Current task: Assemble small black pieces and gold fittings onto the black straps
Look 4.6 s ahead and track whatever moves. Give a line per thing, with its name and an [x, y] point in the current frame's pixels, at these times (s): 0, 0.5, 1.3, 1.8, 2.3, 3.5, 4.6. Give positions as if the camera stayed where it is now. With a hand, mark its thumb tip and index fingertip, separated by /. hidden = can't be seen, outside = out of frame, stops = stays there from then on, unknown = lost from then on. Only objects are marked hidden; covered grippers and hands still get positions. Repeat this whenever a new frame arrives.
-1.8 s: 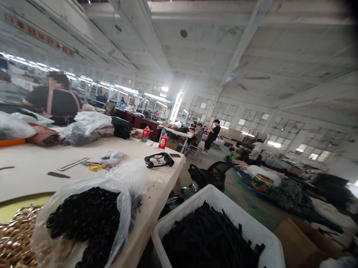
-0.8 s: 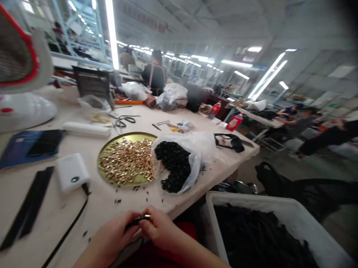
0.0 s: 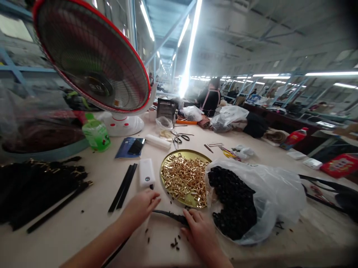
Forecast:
black strap with gold buckle: [171, 216] [172, 218] [183, 213] stops
black strap: [120, 188] [126, 173] [196, 230] [194, 225] [190, 213] [199, 215] [196, 223]
left hand: [159, 198]/[160, 199] [127, 174]/[125, 177] [200, 224]/[197, 222] [199, 206]/[194, 206] [194, 215]/[192, 220] [201, 219]/[199, 230] [201, 226]/[197, 237]
right hand: [187, 229]/[183, 212] [192, 223]/[190, 210] [203, 213]/[204, 218] [219, 210]/[215, 214] [218, 213]/[216, 211] [205, 212]/[201, 204] [204, 222]/[202, 222]

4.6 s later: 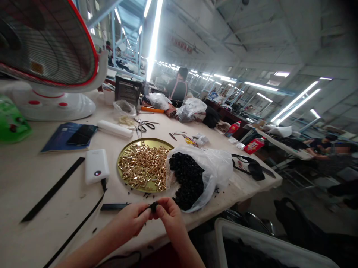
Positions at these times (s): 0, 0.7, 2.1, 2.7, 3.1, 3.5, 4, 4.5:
black strap: [151, 208] [147, 212] [137, 194] [143, 200] [142, 212] [143, 213] [151, 209] [152, 212]
small gold buckle: hidden hidden [145, 201] [155, 199] [155, 206] [153, 205] [146, 213] [146, 216]
left hand: [155, 210]/[152, 221] [151, 216]/[147, 227] [143, 198]/[139, 204] [145, 206]/[141, 215] [143, 213]/[141, 226] [145, 215]/[141, 226] [151, 214]/[143, 223] [148, 217]/[140, 226]
right hand: [157, 206]/[157, 207] [155, 207]/[154, 203] [147, 197]/[147, 201] [157, 199]/[154, 195] [158, 202]/[155, 199] [157, 204]/[153, 200] [151, 208]/[150, 212] [148, 215]/[146, 217]

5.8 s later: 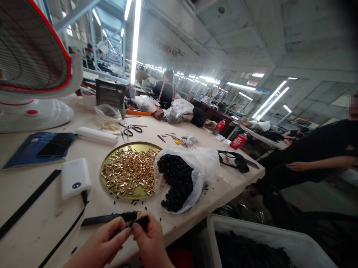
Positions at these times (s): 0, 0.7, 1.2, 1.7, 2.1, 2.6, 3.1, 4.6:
black strap: [134, 223] [135, 219] [135, 218] [134, 210] [133, 204] [132, 209] [133, 213] [133, 230]
left hand: [134, 228]/[122, 239] [137, 222]/[137, 224] [137, 221]/[136, 223] unknown
right hand: [134, 224]/[134, 228] [177, 189]/[176, 189] [176, 185]/[176, 186] [177, 179]/[175, 178] [142, 207]/[140, 202] [146, 203]/[146, 196] [145, 206]/[147, 208] [142, 221]/[140, 228]

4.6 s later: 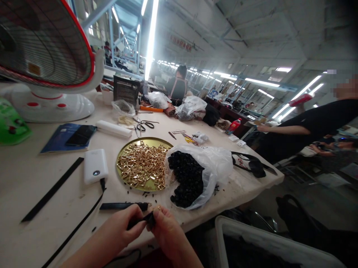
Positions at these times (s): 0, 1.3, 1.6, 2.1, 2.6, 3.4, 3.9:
black strap: [145, 219] [142, 225] [142, 225] [143, 234] [143, 239] [142, 235] [143, 236]
small gold buckle: [156, 211] hidden [160, 218] hidden hidden hidden hidden
left hand: [146, 222]/[141, 227] [142, 230]/[147, 224] [146, 228]/[149, 223] [143, 236]/[145, 237] [142, 242]/[136, 257] [142, 240]/[139, 252] [140, 242]/[137, 254]
right hand: [154, 212]/[152, 218] [149, 222]/[147, 223] [150, 216]/[153, 218] [149, 231]/[150, 232] [149, 238]/[145, 240] [149, 237]/[143, 230] [150, 239]/[145, 232]

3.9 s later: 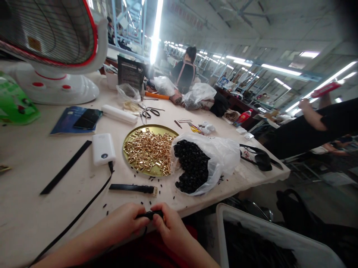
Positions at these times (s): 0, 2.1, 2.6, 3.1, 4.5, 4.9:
black strap with gold buckle: [133, 188] [102, 180] hidden hidden hidden hidden
black strap: [149, 215] [102, 177] hidden hidden hidden hidden
black strap: [67, 167] [67, 167] [67, 167] [64, 166] [134, 186] [150, 179]
left hand: [146, 219]/[143, 229] [86, 182]/[98, 178] unknown

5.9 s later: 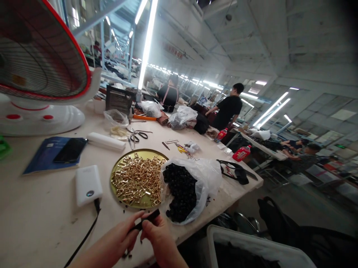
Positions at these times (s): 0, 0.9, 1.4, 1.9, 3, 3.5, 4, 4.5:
black strap: [143, 223] [130, 203] [133, 213] [137, 222] [138, 228] [135, 223] [138, 224] [138, 221]
small gold buckle: hidden [142, 209] [143, 214] [146, 226] hidden [145, 222] [149, 219] [153, 215]
left hand: [140, 229]/[145, 216] [140, 203]/[138, 206] [144, 215]/[140, 220] [150, 228]/[147, 232] [149, 231]/[149, 242] [145, 225]/[143, 233] [147, 225]/[148, 228] [142, 223]/[141, 226]
right hand: [144, 224]/[143, 221] [148, 204]/[146, 211] [146, 211]/[145, 224] [150, 217]/[145, 231] [149, 214]/[150, 228] [150, 214]/[146, 223] [148, 223]/[145, 222] [157, 216]/[158, 216]

